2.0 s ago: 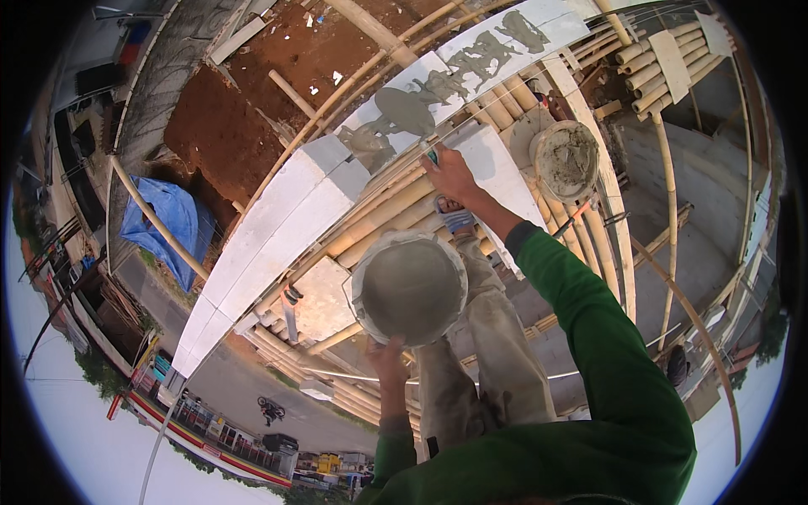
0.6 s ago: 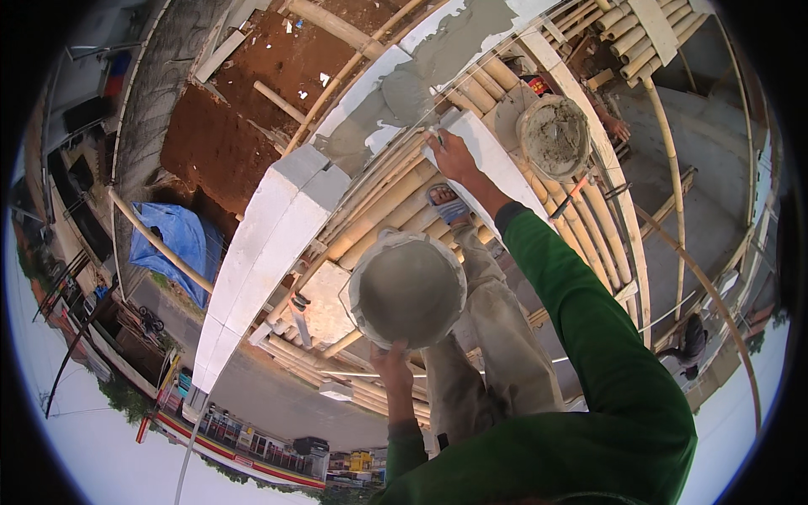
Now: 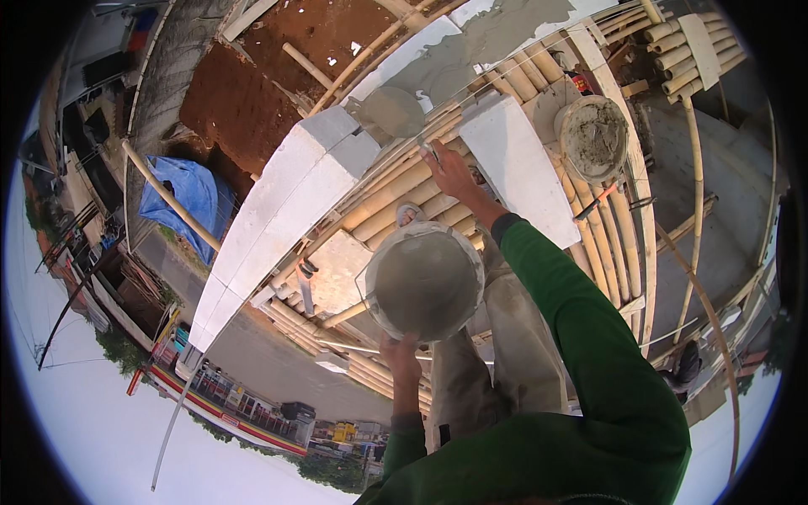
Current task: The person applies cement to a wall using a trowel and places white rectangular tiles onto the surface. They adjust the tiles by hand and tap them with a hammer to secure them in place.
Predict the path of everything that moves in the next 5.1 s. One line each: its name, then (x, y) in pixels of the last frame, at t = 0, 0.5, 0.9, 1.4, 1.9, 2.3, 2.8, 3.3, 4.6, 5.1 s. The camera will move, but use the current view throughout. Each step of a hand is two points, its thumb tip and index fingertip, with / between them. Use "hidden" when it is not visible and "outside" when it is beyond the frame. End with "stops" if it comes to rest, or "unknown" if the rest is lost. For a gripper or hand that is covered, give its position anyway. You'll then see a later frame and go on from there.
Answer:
metal trowel with teal handle: (403, 119) (490, 190) (457, 225) (483, 138) (455, 46) (519, 10) outside (434, 63) (421, 244) (436, 204)
grey bucket of wet cement: (423, 282) (420, 267) (443, 237) (436, 231) (421, 262) (424, 263) (427, 264) (425, 268) (404, 261) (387, 259)
left hand: (415, 333)/(404, 318) (411, 315)/(401, 302) (422, 284)/(413, 271) (424, 281)/(412, 262) (409, 310)/(398, 294) (412, 312)/(401, 296) (415, 313)/(403, 298) (415, 317)/(402, 302) (391, 305)/(382, 292) (374, 300)/(364, 284)
right hand: (422, 153)/(433, 149) (500, 235)/(508, 221) (478, 260)/(490, 249) (513, 179)/(524, 173) (483, 71)/(489, 63) (543, 43)/(554, 38) (571, 27)/(583, 34) (452, 86)/(466, 86) (445, 288)/(450, 270) (442, 269)/(454, 250)

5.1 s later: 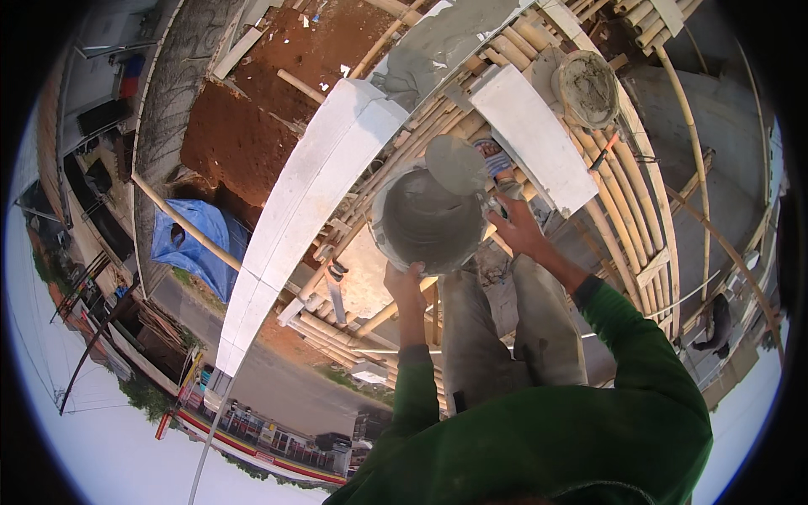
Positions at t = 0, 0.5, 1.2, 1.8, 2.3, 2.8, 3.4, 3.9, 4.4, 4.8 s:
metal trowel with teal handle: (462, 172) (379, 113) (381, 111) (375, 114) (431, 246) (381, 253) stops
grey bucket of wet cement: (428, 220) (402, 278) (411, 277) (410, 282) (415, 251) (387, 245) (383, 267) stops
white rectangular block: (535, 138) (535, 138) (535, 138) (535, 138) (535, 138) (535, 138) (535, 138) (535, 138) (534, 136) (525, 152)
left hand: (420, 264)/(408, 250) (398, 322)/(383, 311) (407, 324)/(392, 309) (406, 328)/(392, 317) (413, 294)/(403, 285) (407, 270)/(402, 272) (412, 265)/(419, 256) (455, 158)/(443, 150) (472, 76)/(455, 83) (473, 88)/(441, 100)
right hand: (485, 215)/(491, 199) (394, 170)/(402, 155) (401, 168)/(408, 153) (394, 163)/(402, 148) (454, 281)/(456, 261) (531, 229)/(526, 214) (523, 219)/(522, 201) (579, 215)/(582, 219) (591, 208)/(579, 209) (567, 216)/(564, 225)

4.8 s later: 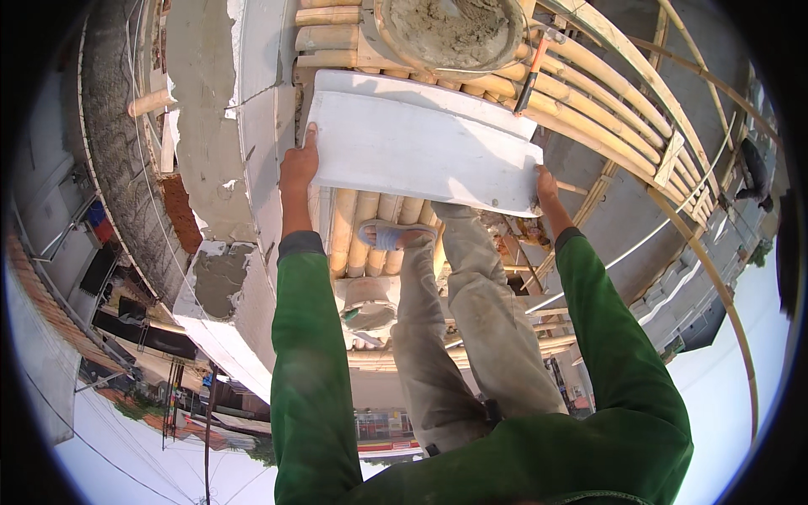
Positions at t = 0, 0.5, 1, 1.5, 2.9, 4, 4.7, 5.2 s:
white rectangular block: (425, 150) (429, 144) (418, 131) (415, 167) (165, 156) (142, 145) (168, 113) (175, 113)
left hand: (313, 124)/(299, 153) (317, 113)/(295, 140) (303, 110)/(299, 129) (388, 326)/(382, 318) (487, 371)/(491, 365) (221, 319)/(194, 305) (239, 303)/(216, 290) (235, 303)/(214, 285)
right hand: (535, 165)/(538, 172) (536, 169)/(555, 166) (462, 182)/(466, 136) (516, 209)/(523, 160) (180, 48)/(131, 101) (186, 186)/(175, 159) outside outside

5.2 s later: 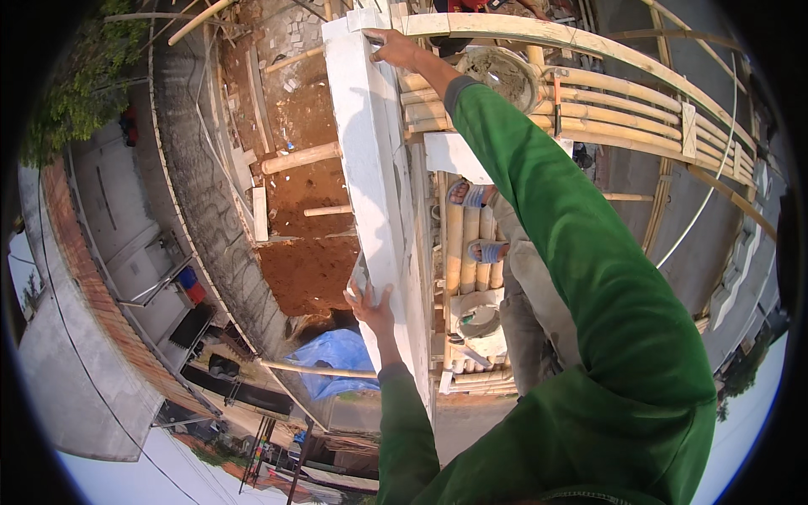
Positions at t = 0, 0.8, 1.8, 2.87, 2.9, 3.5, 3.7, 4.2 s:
white rectangular block: (365, 154) (369, 169) (370, 168) (380, 176) (380, 172) (376, 152) stops
right hand: (368, 61)/(360, 34) (378, 67)/(371, 44) (382, 65)/(375, 44) (394, 54)/(385, 38) (393, 54)/(385, 38) (384, 48)/(376, 34) (391, 46)/(382, 34) (389, 56)/(373, 33)

